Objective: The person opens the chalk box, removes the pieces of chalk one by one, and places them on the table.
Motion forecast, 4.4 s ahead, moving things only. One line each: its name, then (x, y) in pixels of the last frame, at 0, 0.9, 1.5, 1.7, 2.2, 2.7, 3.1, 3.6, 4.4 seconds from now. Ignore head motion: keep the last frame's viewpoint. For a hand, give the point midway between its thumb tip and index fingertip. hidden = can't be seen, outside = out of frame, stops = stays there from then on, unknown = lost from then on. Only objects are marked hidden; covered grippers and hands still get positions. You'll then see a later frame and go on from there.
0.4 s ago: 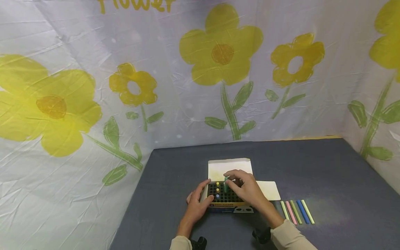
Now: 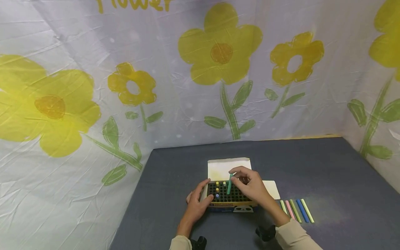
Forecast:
teal green chalk stick: (229, 184) (263, 187) (293, 195) (303, 200) (313, 210) stops
right hand: (227, 175) (260, 177) (288, 184) (297, 188) (303, 198) (300, 202) (298, 194) (282, 182) (259, 182)

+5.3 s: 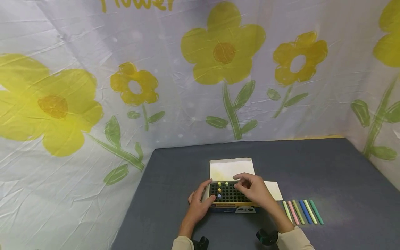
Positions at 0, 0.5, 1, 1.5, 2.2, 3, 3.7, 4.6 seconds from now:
pale whitish chalk stick: (226, 184) (226, 184) (226, 184) (226, 184) (226, 183) (232, 179) (247, 185) (282, 189)
right hand: (230, 182) (224, 185) (223, 185) (223, 184) (222, 182) (229, 172) (243, 174) (277, 178)

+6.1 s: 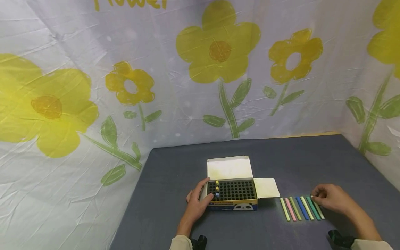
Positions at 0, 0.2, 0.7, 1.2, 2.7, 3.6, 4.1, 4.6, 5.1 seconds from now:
right hand: (306, 197) (305, 196) (299, 186) (283, 176) (233, 184) (214, 193) stops

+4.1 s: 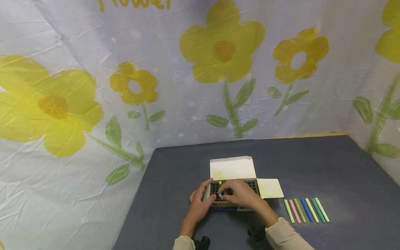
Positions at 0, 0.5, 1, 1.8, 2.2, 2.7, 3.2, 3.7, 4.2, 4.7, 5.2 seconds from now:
light blue chalk stick: (220, 196) (221, 196) (220, 195) (223, 188) (233, 187) (254, 186) (277, 188) (301, 192) (322, 202) (327, 208) (327, 208)
right hand: (216, 196) (216, 196) (215, 194) (220, 182) (231, 178) (249, 176) (272, 178) (293, 180) (310, 191) (315, 196) (314, 195)

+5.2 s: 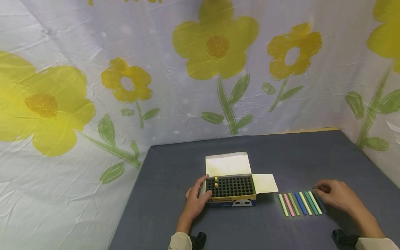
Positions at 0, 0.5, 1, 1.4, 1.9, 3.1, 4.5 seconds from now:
right hand: (308, 189) (300, 180) (285, 173) (269, 170) (248, 169) (213, 183) (212, 184)

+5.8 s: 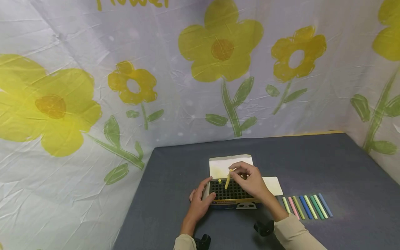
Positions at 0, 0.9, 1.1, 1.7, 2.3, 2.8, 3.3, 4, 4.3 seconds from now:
orange-yellow chalk stick: (228, 180) (265, 184) (276, 185) (311, 189) (330, 201) (331, 204) (331, 204) (331, 204) hidden
right hand: (226, 171) (260, 174) (271, 174) (304, 178) (319, 188) (317, 193) (317, 191) (303, 172) (288, 170)

